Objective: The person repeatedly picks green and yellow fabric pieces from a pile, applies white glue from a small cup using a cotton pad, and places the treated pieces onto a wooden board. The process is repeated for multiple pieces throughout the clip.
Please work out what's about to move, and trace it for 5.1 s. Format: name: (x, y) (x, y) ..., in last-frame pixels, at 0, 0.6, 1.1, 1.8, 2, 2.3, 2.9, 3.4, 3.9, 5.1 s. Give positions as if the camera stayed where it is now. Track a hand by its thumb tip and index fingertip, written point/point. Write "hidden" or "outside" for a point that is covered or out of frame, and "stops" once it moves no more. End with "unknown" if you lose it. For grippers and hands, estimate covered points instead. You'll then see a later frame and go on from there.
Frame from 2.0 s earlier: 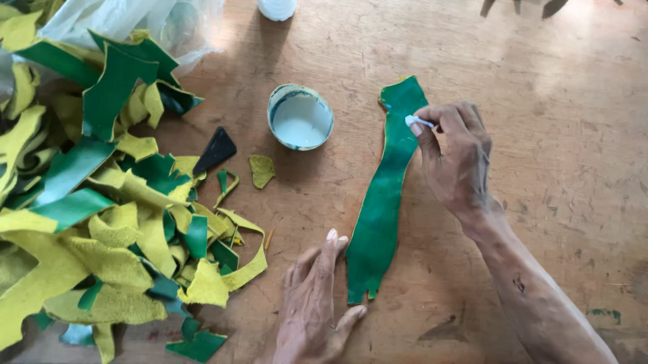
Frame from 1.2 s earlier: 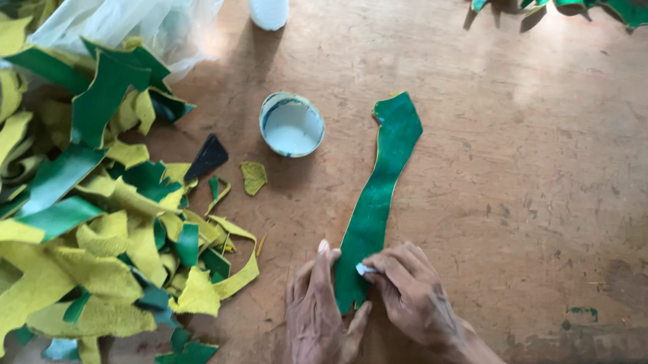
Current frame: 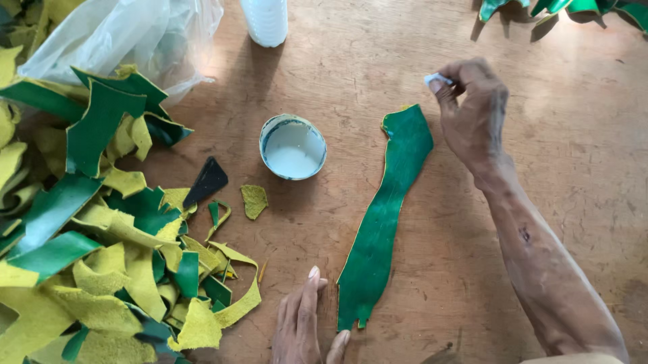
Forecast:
small white cotton pad: (435, 80) (385, 151) (378, 237) (457, 78) (453, 185) (520, 194) (541, 192) (520, 193) (501, 188) (484, 193)
long green fabric strip: (383, 215) (383, 215) (383, 215) (379, 197) (387, 173) (447, 163) (376, 36) outside outside outside
left hand: (342, 330)/(308, 275) (342, 328)/(315, 268) (348, 322)/(310, 270) (385, 294)/(326, 232) (400, 241)/(369, 171) (432, 201)/(454, 131) (357, 10)/outside outside outside outside
right hand: (430, 91)/(436, 86) (387, 151)/(388, 146) (383, 238)/(381, 227) (454, 86)/(465, 82) (453, 189)/(459, 178) (520, 194)/(530, 188) (539, 191)/(554, 186) (516, 196)/(529, 185) (501, 192)/(512, 182) (484, 200)/(491, 188)

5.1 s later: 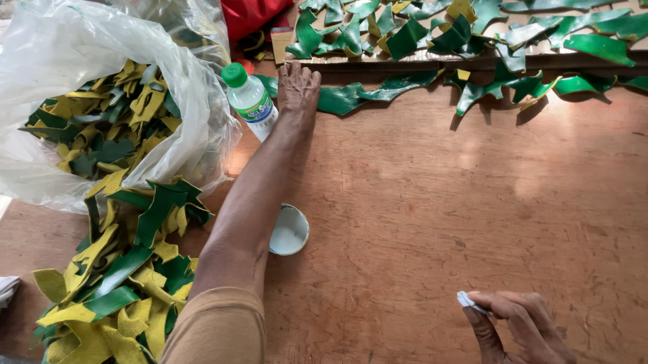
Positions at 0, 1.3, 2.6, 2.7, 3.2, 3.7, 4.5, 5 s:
small white cotton pad: (467, 300) (467, 297) (463, 301) (464, 302) (369, 359) outside outside outside
long green fabric strip: (322, 98) (311, 88) (302, 86) (316, 106) stops
small wide green and yellow fabric piece: (122, 344) hidden hidden hidden hidden hidden (249, 359) (290, 337)
left hand: (303, 103)/(310, 77) (358, 83)/(361, 59) (333, 113)/(359, 71) (340, 112)/(365, 67) (309, 266)/(312, 266) outside/(136, 321) outside/(253, 336) (301, 354)/(289, 340)
right hand: (469, 308)/(473, 296) (468, 297)/(474, 289) (464, 303)/(472, 295) (465, 303)/(474, 295) (372, 362)/(379, 349) outside outside/(209, 356) outside/(274, 363)

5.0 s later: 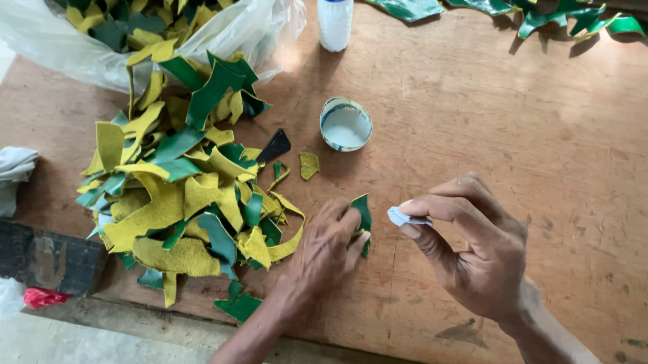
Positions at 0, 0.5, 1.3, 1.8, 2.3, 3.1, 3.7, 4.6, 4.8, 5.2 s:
small white cotton pad: (402, 216) (450, 203) (426, 207) (436, 194) (433, 180) (349, 134) (348, 115) (402, 194) (397, 163) (398, 168)
small wide green and yellow fabric piece: (361, 220) (355, 222) (377, 222) (391, 222) (371, 217) (371, 228) (393, 196) (389, 196) stops
left hand: (369, 237)/(357, 224) (349, 251)/(343, 243) (424, 223)/(407, 168) (409, 253)/(373, 205) (439, 262)/(431, 212) (368, 276)/(373, 238) (381, 236)/(392, 203) (362, 228)/(380, 196) (360, 227)/(378, 199) (359, 227)/(379, 202)
right hand: (404, 219)/(413, 206) (449, 207)/(459, 195) (429, 208)/(436, 192) (436, 194)/(443, 180) (434, 185)/(444, 171) (350, 133)/(347, 131) (350, 114)/(346, 112) (410, 195)/(408, 185) (398, 178)/(395, 171) (401, 183)/(399, 176)

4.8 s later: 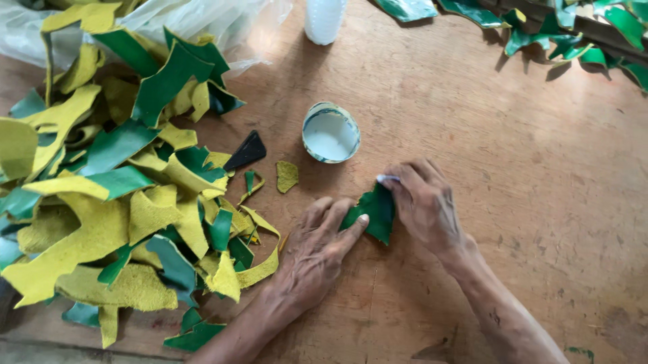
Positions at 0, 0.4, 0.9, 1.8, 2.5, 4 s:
small white cotton pad: (386, 179) (388, 186) (374, 240) hidden hidden hidden
small wide green and yellow fabric piece: (374, 213) (373, 214) (376, 214) (345, 219) stops
left hand: (342, 248)/(363, 217) (341, 248)/(365, 221) (346, 242)/(365, 221) (328, 231)/(324, 184) (320, 226)/(326, 185) (330, 228)/(331, 177)
right hand: (386, 195)/(384, 188) (390, 202)/(389, 195) (385, 226)/(378, 216) (365, 223)/(353, 210) (365, 213)/(348, 211) (364, 214)/(354, 209)

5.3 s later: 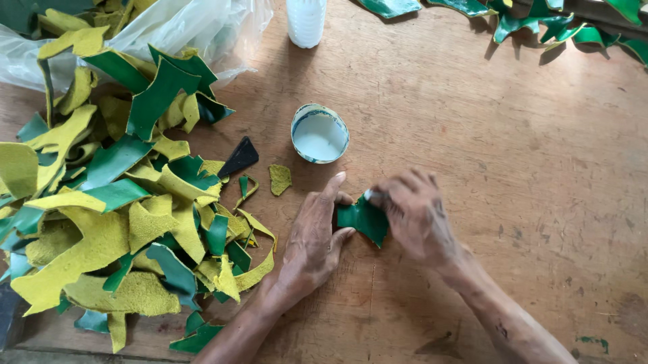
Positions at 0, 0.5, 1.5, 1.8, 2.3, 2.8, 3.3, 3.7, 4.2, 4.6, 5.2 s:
small white cotton pad: (371, 195) (405, 238) (638, 235) outside outside outside outside (632, 275) (486, 262) (430, 241) (518, 226)
small wide green and yellow fabric piece: (364, 218) (382, 216) (552, 151) outside outside hidden hidden hidden hidden hidden hidden
narrow notched green fabric piece: (159, 96) (159, 96) (159, 96) (159, 96) (159, 96) (159, 96) (159, 96) (159, 96) (159, 96) (121, 58) (407, 229)
left hand: (352, 235)/(341, 172) (361, 234)/(363, 180) (525, 159)/(545, 125) (618, 160)/(643, 128) outside outside (632, 204)/outside (549, 234)/(559, 217) (231, 138)/(221, 131) (109, 102)/(97, 98) (399, 285)/(388, 219)
right hand: (379, 202)/(378, 197) (408, 239)/(409, 228) (631, 237)/outside outside outside outside outside (596, 276)/(622, 260) (477, 261)/(494, 249) (433, 241)/(447, 223) (511, 235)/(539, 215)

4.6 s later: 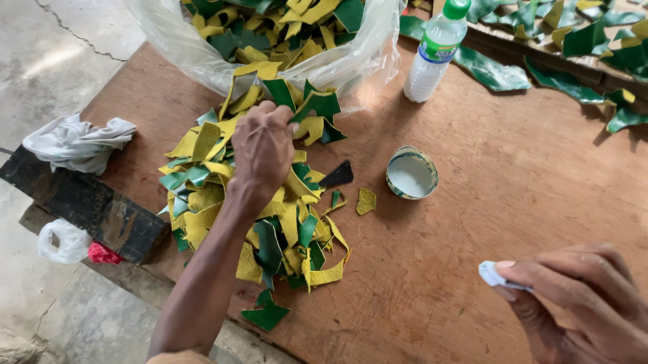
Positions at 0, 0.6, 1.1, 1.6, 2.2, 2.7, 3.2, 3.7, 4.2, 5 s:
small white cotton pad: (494, 274) (573, 282) (561, 283) (469, 311) (418, 306) (428, 303) (482, 277) (471, 256) (467, 255) (515, 245)
narrow notched green fabric piece: (314, 104) (476, 272) (460, 275) (453, 295) (444, 281) (453, 280) (447, 282) (446, 273) (445, 274) (472, 258)
left hand: (296, 126)/(290, 123) (460, 320)/(463, 260) outside/(531, 327) (426, 331)/(431, 317) (392, 289)/(391, 279) (398, 289)/(401, 277) (425, 311)/(423, 298) (422, 303)/(419, 292) (420, 300)/(420, 292) (413, 287)/(419, 265)
right hand: (497, 276)/(511, 263) (567, 289)/(594, 278) (560, 289)/(575, 280) (477, 312)/(477, 300) (429, 295)/(426, 285) (439, 305)/(435, 295) (476, 285)/(483, 277) (461, 264)/(467, 259) (456, 267)/(459, 258) (497, 254)/(504, 251)

